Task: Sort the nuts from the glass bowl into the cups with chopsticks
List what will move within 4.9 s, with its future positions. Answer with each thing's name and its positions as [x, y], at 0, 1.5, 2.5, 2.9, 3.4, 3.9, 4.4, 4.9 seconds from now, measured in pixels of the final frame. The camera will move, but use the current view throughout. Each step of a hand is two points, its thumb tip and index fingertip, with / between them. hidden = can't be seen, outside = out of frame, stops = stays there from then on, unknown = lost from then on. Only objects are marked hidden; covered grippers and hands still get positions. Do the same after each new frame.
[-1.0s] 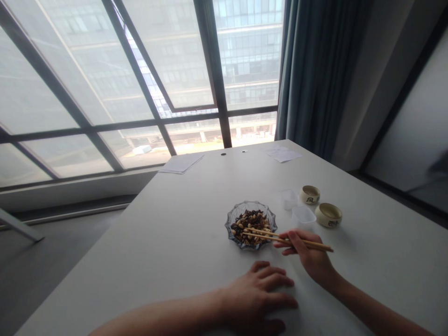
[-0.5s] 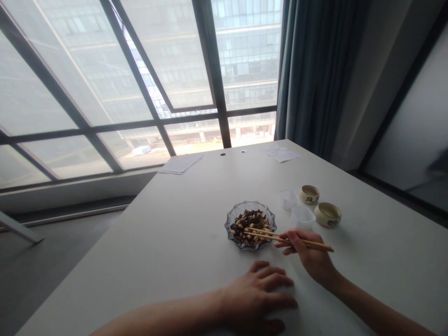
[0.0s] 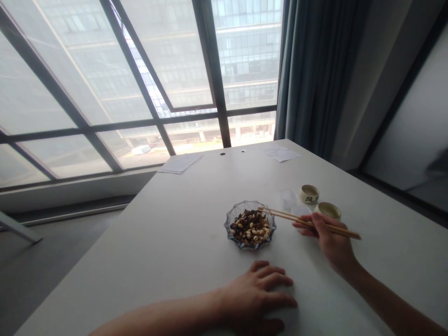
pair of wooden chopsticks: [309, 222] [295, 234] [293, 229] [290, 232] [338, 208] [351, 204] [300, 224] [295, 225]
right hand: [310, 212]/[302, 218] [293, 226]/[287, 233] [296, 221]/[288, 227] [291, 225]/[283, 231] [340, 199]/[331, 203] [355, 194]/[344, 200] [296, 218]/[291, 223] [293, 218]/[287, 224]

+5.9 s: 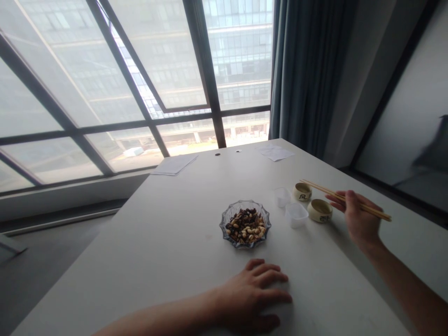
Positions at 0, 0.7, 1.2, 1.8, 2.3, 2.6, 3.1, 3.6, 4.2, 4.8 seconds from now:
pair of wooden chopsticks: [344, 200] [287, 225] [288, 224] [341, 201] [323, 207] [297, 227] [291, 228] [290, 229] [344, 201] [343, 201]
right hand: [347, 189]/[338, 194] [285, 219]/[280, 224] [286, 218]/[280, 223] [341, 191]/[334, 196] [323, 199]/[315, 203] [295, 220]/[288, 226] [286, 219]/[282, 227] [285, 219]/[280, 228] [343, 189]/[334, 195] [342, 191]/[333, 195]

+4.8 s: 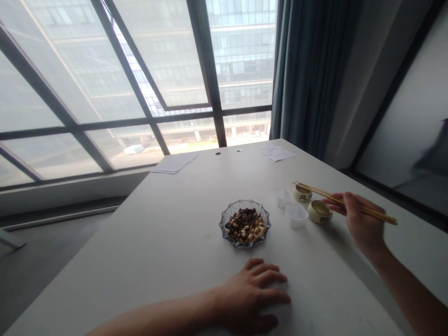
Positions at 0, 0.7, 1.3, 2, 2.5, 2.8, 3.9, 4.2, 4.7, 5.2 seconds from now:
pair of wooden chopsticks: [344, 203] [286, 233] [284, 230] [281, 240] [282, 239] [315, 215] [352, 202] [351, 202] [308, 224] [291, 225]
small brown nut: hidden hidden hidden hidden hidden [267, 197] [293, 195] hidden hidden hidden
right hand: [343, 192]/[334, 196] [283, 227]/[278, 233] [284, 224]/[278, 229] [279, 242]/[271, 245] [280, 237]/[271, 241] [315, 207]/[306, 210] [351, 190]/[345, 197] [350, 190]/[344, 197] [303, 215]/[297, 222] [283, 215]/[281, 224]

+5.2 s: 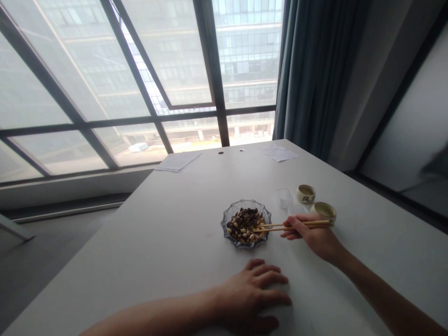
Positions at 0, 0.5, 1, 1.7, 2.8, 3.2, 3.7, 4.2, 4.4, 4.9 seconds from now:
pair of wooden chopsticks: [293, 226] [289, 228] [294, 224] [333, 210] [347, 211] [294, 226] [294, 228] [300, 226] [318, 211] [334, 206]
right hand: [286, 216]/[284, 225] [285, 220]/[279, 225] [293, 216]/[286, 222] [330, 198]/[321, 204] [345, 198]/[334, 205] [292, 219]/[285, 225] [288, 219]/[283, 226] [298, 217]/[290, 223] [318, 202]/[308, 207] [336, 196]/[324, 200]

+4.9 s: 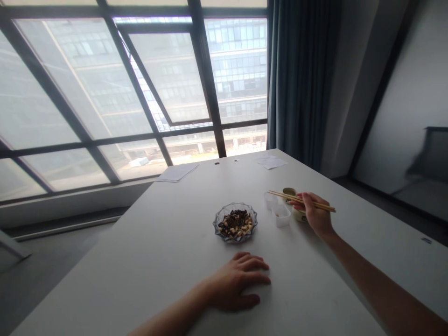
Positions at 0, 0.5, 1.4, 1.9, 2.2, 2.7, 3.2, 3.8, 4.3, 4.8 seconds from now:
pair of wooden chopsticks: [302, 201] [272, 221] [299, 204] [277, 221] [269, 223] [271, 224] [313, 201] [273, 223] [268, 224] [285, 213]
right hand: [301, 192]/[296, 197] [268, 216]/[266, 220] [298, 195]/[295, 200] [273, 214]/[270, 220] [265, 219]/[263, 224] [268, 216]/[265, 221] [313, 191]/[308, 197] [269, 216]/[267, 221] [263, 220]/[260, 224] [280, 205]/[278, 210]

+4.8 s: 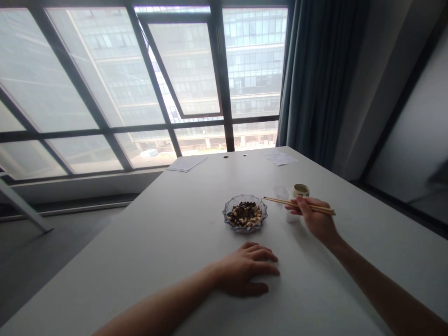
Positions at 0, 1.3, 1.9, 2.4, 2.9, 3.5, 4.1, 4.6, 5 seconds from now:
pair of wooden chopsticks: [300, 205] [321, 200] [278, 216] [281, 216] [289, 211] [313, 199] [310, 199] [281, 217] [277, 220]
right hand: [295, 197]/[291, 202] [317, 192]/[312, 197] [275, 212]/[269, 213] [278, 210]/[272, 213] [287, 204]/[279, 206] [312, 190]/[305, 193] [309, 191]/[302, 195] [274, 212]/[270, 219] [270, 217]/[268, 225]

